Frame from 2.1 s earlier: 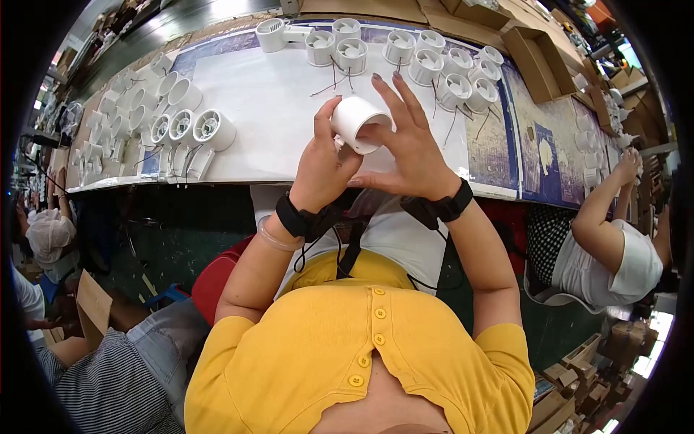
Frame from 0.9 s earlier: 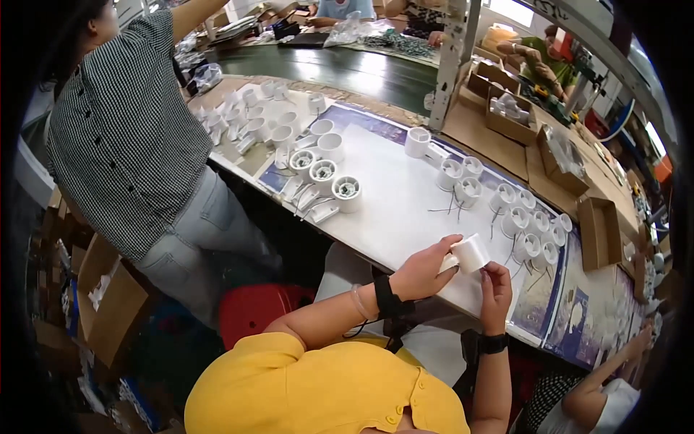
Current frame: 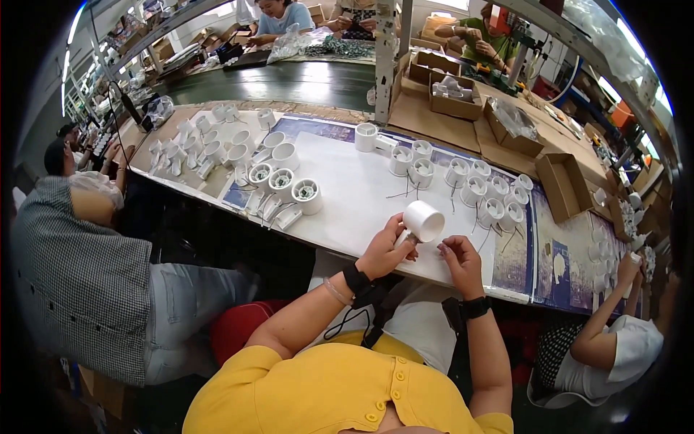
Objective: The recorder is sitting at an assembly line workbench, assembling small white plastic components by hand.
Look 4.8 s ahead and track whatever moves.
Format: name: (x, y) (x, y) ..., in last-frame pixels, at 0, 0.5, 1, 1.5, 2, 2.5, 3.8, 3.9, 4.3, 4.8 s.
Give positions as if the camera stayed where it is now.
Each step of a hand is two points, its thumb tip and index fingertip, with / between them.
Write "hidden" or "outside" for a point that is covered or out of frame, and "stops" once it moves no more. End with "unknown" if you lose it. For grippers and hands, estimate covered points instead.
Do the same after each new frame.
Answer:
white fan housing with handle: (422, 222) (406, 213) (413, 219) (416, 219) (406, 215) (419, 211) (412, 211) (408, 213) stops
white fan motor insert with wires: (513, 215) (513, 215) (505, 218) (465, 218) (474, 213) (477, 239) (490, 232) (490, 230) (476, 226) (469, 226)
left hand: (414, 242)/(410, 216) (403, 239)/(401, 217) (409, 239)/(408, 221) (408, 241)/(409, 220) (394, 241)/(400, 213) (425, 247)/(410, 202) (404, 237)/(400, 207) (400, 237)/(400, 206) (394, 236)/(399, 206) (390, 234)/(398, 206)
right hand: (445, 248)/(445, 243) (446, 245)/(448, 237) (475, 226)/(493, 199) (459, 226)/(478, 198) (464, 229)/(497, 206) (472, 248)/(481, 231) (491, 250)/(505, 224) (489, 249)/(507, 220) (463, 251)/(488, 215) (460, 252)/(479, 211)

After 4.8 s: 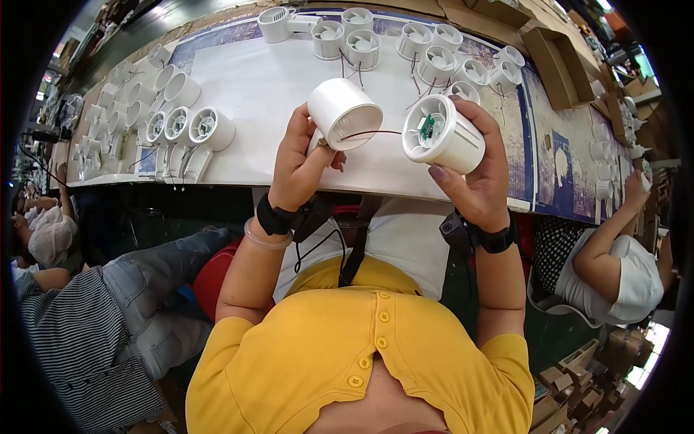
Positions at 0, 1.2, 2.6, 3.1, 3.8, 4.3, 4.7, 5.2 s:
white fan housing with handle: (344, 115) (359, 104) (374, 110) (371, 117) (364, 119) (368, 120) (371, 117) (377, 117)
white fan motor insert with wires: (444, 135) (408, 125) (397, 156) (384, 163) (381, 175) (379, 176) (376, 170) (387, 168)
left hand: (327, 146)/(329, 105) (357, 136)/(349, 103) (366, 136)/(359, 109) (359, 147)/(356, 111) (348, 147)/(350, 110) (354, 147)/(356, 112) (354, 145)/(357, 114) (364, 145)/(366, 117)
right hand: (433, 168)/(457, 101) (397, 156)/(418, 103) (398, 141)/(401, 135) (382, 146)/(381, 135) (376, 146)/(376, 133) (374, 145)/(373, 133) (378, 158)/(380, 143) (386, 157)/(386, 143)

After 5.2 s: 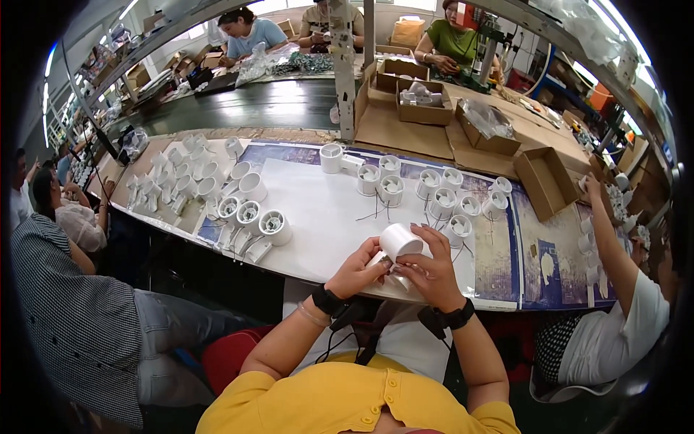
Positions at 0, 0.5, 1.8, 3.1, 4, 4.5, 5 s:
white fan motor insert with wires: (401, 280) (401, 288) (427, 261) (407, 242) hidden hidden (397, 239)
left hand: (386, 263)/(390, 243) (390, 270)/(393, 247) (387, 262)/(386, 246) (386, 266)/(386, 263) (393, 262)/(388, 255) (385, 257)/(381, 254) (388, 263)/(384, 259)
right hand: (401, 272)/(402, 262) (402, 276)/(402, 268) (421, 271)/(420, 242) (409, 258)/(394, 238) (447, 274)/(447, 270) (612, 346)/(601, 331) (642, 331)/(621, 297)

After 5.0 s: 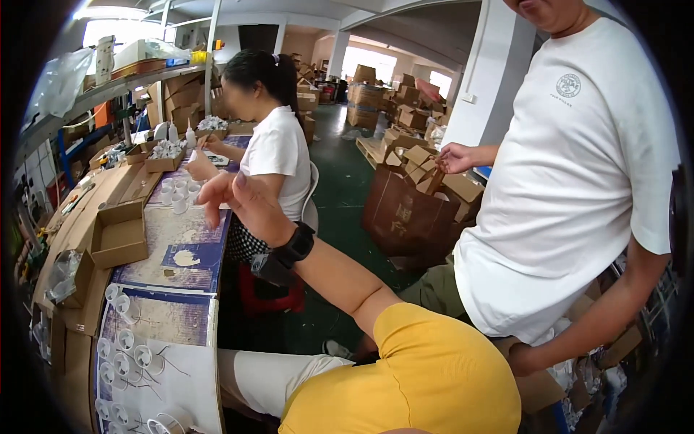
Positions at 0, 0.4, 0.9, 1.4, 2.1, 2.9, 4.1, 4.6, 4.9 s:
left hand: (190, 431)/outside outside (188, 433)/outside (185, 428)/(185, 433) outside outside outside stops
right hand: (231, 178)/(195, 207) (154, 276)/(149, 330) (158, 364)/(177, 386) (160, 363)/(177, 388) (158, 315)/(167, 350) (165, 342)/(177, 369) stops

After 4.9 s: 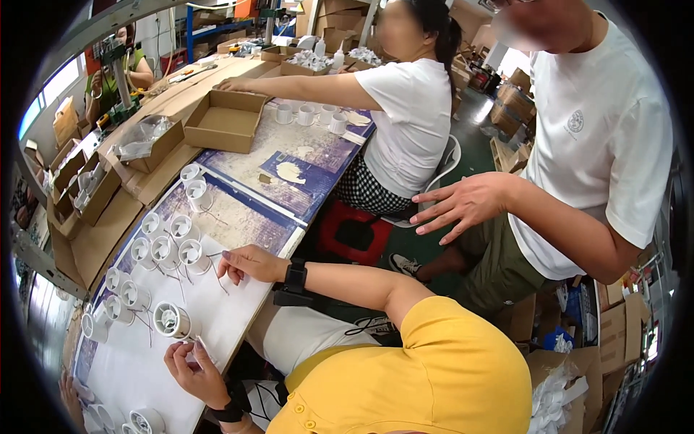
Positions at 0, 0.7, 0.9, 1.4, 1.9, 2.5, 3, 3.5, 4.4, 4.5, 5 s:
white fan housing with handle: (177, 323) (177, 323) (177, 323) (182, 330) (185, 328) (189, 330) (196, 332) (202, 330) (215, 345) (216, 345) (195, 349)
white fan motor insert with wires: (168, 319) (168, 319) (168, 319) (171, 324) (174, 323) (179, 326) (189, 326) (193, 320) (186, 331) (186, 332) (182, 338)
left hand: (192, 346)/(190, 347) (196, 356)/(186, 350) (202, 355)/(192, 350) (199, 340)/(192, 344) (202, 341)/(198, 345) (207, 344)/(203, 347) (218, 350)/(213, 353) (222, 351)/(212, 349) (180, 344)/(183, 323) (181, 343)/(183, 323) (176, 344)/(167, 327)
right hand: (225, 252)/(223, 276) (215, 254)/(208, 264) (192, 284)/(179, 281) (188, 320)/(154, 322) (186, 328)/(157, 321) (178, 326)/(155, 324) (181, 327)/(169, 326) (177, 317)/(182, 322) (180, 336)/(183, 342) (180, 337)/(181, 342) (194, 331)/(186, 330)

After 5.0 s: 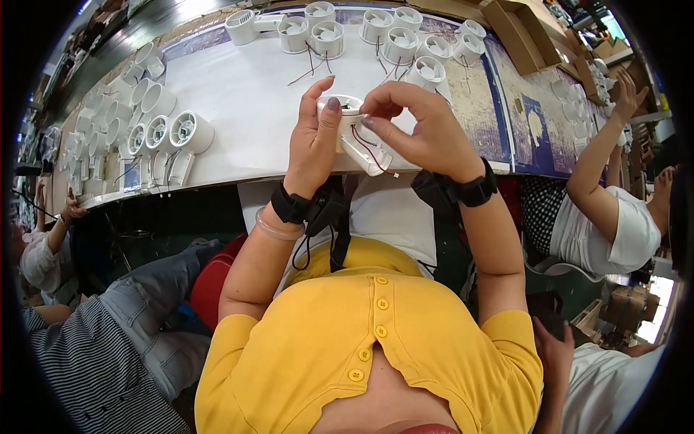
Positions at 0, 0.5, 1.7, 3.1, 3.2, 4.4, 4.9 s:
white fan housing with handle: (344, 126) (338, 122) (345, 126) (338, 140) (335, 139) (359, 144) (331, 131)
left hand: (333, 103)/(334, 85) (332, 99)/(324, 87) (330, 100)/(333, 94) (357, 158)/(346, 122) (358, 159)/(345, 122) (373, 168)/(372, 139) (350, 145)/(339, 116)
right hand: (375, 114)/(368, 105) (371, 139)/(361, 125) (363, 125)/(362, 125) (382, 133)/(357, 118) (385, 136)/(358, 116) (385, 84)/(373, 85) (464, 69)/(448, 57)

